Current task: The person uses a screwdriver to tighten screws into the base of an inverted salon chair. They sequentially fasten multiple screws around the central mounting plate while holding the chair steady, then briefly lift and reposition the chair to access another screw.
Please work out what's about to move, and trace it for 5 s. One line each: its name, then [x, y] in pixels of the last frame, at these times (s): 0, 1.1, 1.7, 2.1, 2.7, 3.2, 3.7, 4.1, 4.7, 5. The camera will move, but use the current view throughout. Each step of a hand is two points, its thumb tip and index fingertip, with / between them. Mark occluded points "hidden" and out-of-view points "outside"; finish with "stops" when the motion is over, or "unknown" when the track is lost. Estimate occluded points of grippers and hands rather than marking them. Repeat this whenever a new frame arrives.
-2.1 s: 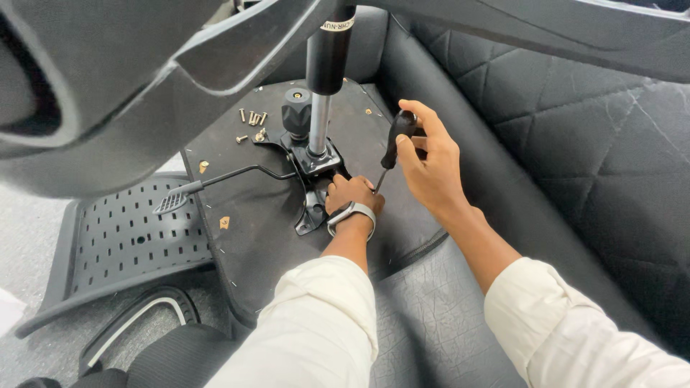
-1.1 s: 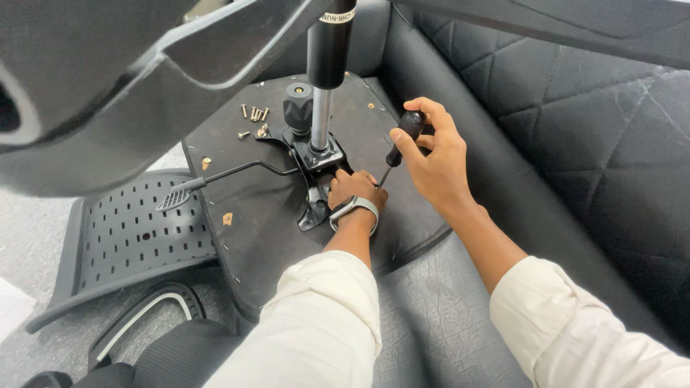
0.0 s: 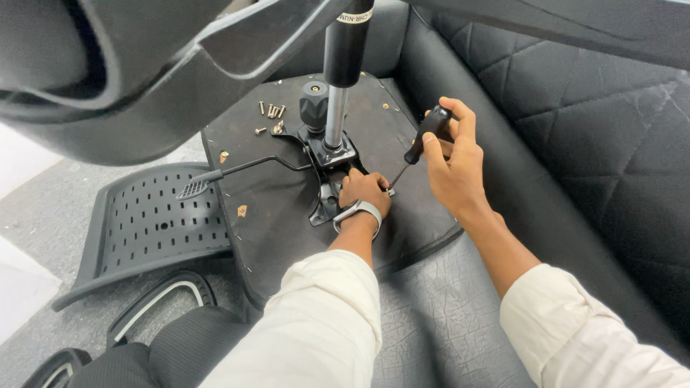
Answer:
left hand: [385, 192]/[386, 188] [385, 192]/[386, 190] [387, 193]/[385, 187] [388, 193]/[387, 188] [386, 195]/[387, 189] [387, 196]/[388, 186] [387, 196]/[387, 183] [385, 193]/[381, 174] [386, 192]/[381, 181] [384, 191]/[381, 181]
right hand: [429, 135]/[445, 99] [427, 137]/[437, 102] [418, 139]/[428, 108] [432, 136]/[429, 106] [414, 136]/[420, 109] stops

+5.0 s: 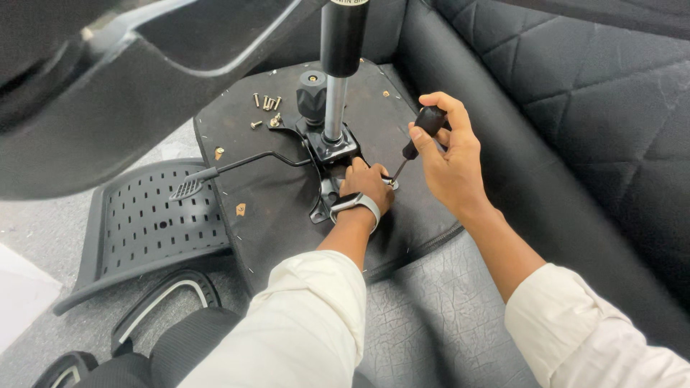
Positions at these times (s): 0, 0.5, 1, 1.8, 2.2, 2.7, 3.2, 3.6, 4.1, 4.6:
right hand: [412, 129]/[423, 101] [408, 122]/[417, 98] [423, 127]/[421, 99] [409, 123]/[418, 102] [423, 122]/[421, 95] [417, 127]/[429, 89] [411, 127]/[428, 107] [407, 131]/[424, 97] [422, 129]/[423, 91] [426, 128]/[435, 91]

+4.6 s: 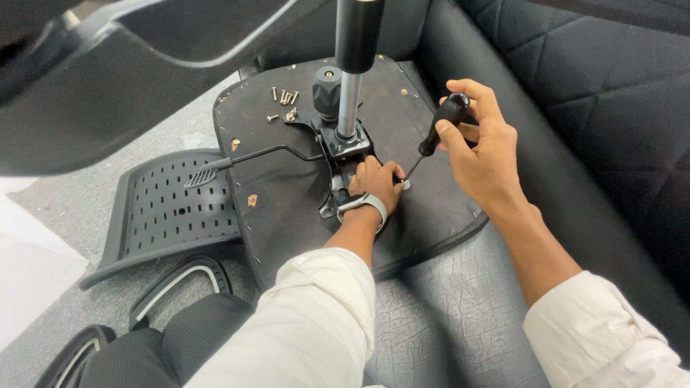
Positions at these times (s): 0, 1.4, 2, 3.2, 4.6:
right hand: [441, 125]/[452, 88] [449, 132]/[454, 105] [442, 134]/[454, 97] [438, 125]/[444, 89] [445, 123]/[459, 83]

